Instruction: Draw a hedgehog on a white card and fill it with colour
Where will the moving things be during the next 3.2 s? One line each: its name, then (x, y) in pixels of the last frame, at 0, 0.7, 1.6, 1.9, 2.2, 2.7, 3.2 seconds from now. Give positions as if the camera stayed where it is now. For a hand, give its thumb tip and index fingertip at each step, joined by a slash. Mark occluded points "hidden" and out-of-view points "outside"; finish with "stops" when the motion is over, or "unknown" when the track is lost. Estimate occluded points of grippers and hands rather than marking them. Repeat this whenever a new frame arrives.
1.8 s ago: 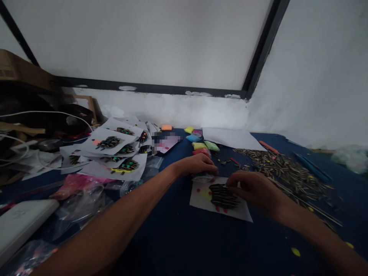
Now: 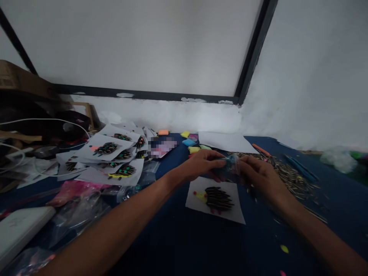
small clear bag of blue clay: (228, 165) (226, 164) (227, 167) (226, 169) (226, 168) (217, 164) (212, 173)
left hand: (229, 163)/(231, 162) (225, 162)/(225, 164) (228, 165)/(229, 161) (229, 167)/(229, 164) (231, 167)/(228, 164) (214, 161)/(226, 155) (236, 162)/(235, 169)
right hand: (234, 162)/(236, 170) (230, 168)/(229, 165) (232, 169)/(229, 169) (234, 169)/(231, 171) (234, 168)/(231, 171) (246, 158)/(246, 154) (230, 163)/(233, 156)

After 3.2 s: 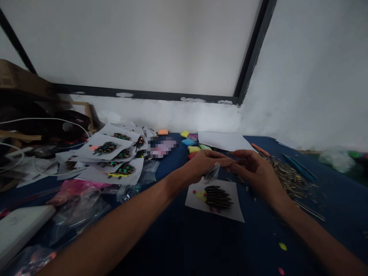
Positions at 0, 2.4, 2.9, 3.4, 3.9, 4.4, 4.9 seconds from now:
small clear bag of blue clay: (212, 172) hidden (205, 176) (200, 176) stops
right hand: (229, 163)/(233, 156) (226, 167)/(229, 154) (226, 168)/(230, 155) (230, 169)/(227, 169) (223, 190)/(221, 197) (221, 193)/(222, 200) (218, 191)/(219, 200)

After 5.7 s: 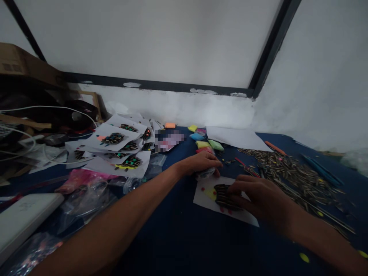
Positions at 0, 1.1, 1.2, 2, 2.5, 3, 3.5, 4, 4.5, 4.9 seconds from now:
small clear bag of blue clay: (206, 173) (206, 174) (206, 174) (206, 173) (206, 174) (207, 174) (218, 166) (231, 168) (245, 164) (242, 163)
left hand: (224, 165)/(223, 171) (223, 165)/(223, 171) (223, 165)/(223, 171) (223, 165)/(223, 171) (223, 165)/(223, 171) (223, 165)/(223, 172) (226, 145)/(229, 157) (235, 148)/(237, 159) (246, 162)/(244, 162) (239, 164)/(241, 163)
right hand: (233, 194)/(228, 198) (232, 196)/(230, 202) (233, 196)/(231, 202) (234, 193)/(232, 200) (232, 194)/(231, 202) (232, 193)/(229, 200) (237, 177)/(238, 186) (235, 178)/(233, 184) (253, 160)/(252, 170) (248, 165)/(249, 165)

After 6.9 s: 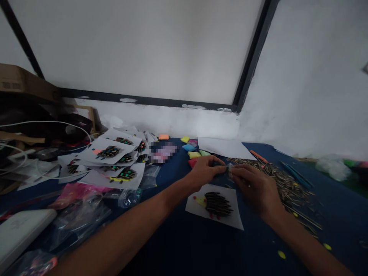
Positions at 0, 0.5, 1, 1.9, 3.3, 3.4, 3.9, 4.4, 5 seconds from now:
small clear bag of blue clay: (228, 172) (227, 173) (225, 174) (223, 175) (192, 169) stops
left hand: (228, 167)/(225, 166) (230, 173)/(224, 165) (229, 175)/(223, 167) (227, 176)/(223, 168) (236, 172)/(239, 176) (234, 170)/(235, 176) (233, 175)/(235, 173) (234, 168)/(233, 177) (232, 157)/(245, 185)
right hand: (234, 174)/(228, 173) (234, 174)/(229, 175) (233, 175)/(228, 176) (231, 176)/(228, 178) (230, 171)/(234, 159) (230, 171)/(232, 160) (235, 166)/(232, 168) (229, 171)/(228, 166) (230, 171)/(227, 164)

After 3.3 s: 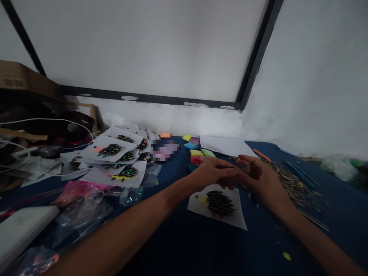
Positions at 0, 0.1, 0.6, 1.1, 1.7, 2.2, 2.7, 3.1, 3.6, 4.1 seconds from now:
left hand: (240, 171)/(243, 175) (238, 169)/(239, 175) (237, 174)/(238, 172) (238, 167)/(237, 176) (236, 155)/(249, 184) (230, 149)/(246, 174) (231, 151)/(245, 177) (236, 155)/(249, 180) stops
right hand: (233, 170)/(237, 157) (234, 170)/(236, 158) (239, 164)/(236, 167) (233, 170)/(232, 165) (233, 170)/(230, 163) (236, 167)/(230, 160) (232, 173)/(228, 161) (232, 176)/(228, 163) (233, 174)/(231, 162) (234, 171)/(232, 161)

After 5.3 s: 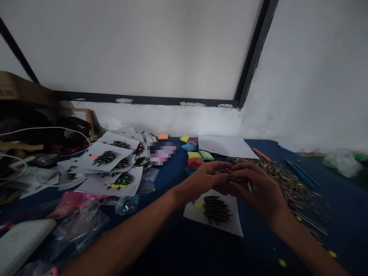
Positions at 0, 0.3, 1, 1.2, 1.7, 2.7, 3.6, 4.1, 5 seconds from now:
white card with hedgehog picture: (213, 211) (213, 211) (214, 211) (214, 204) (216, 200) stops
left hand: (235, 174)/(234, 167) (225, 174)/(228, 167) (202, 187)/(204, 188) (203, 182)/(205, 184) (207, 179)/(208, 183) stops
right hand: (230, 180)/(229, 178) (232, 180)/(228, 180) (227, 187)/(228, 192) (227, 187)/(223, 189) (230, 190)/(220, 189) (228, 193)/(218, 194) (235, 195)/(222, 193) stops

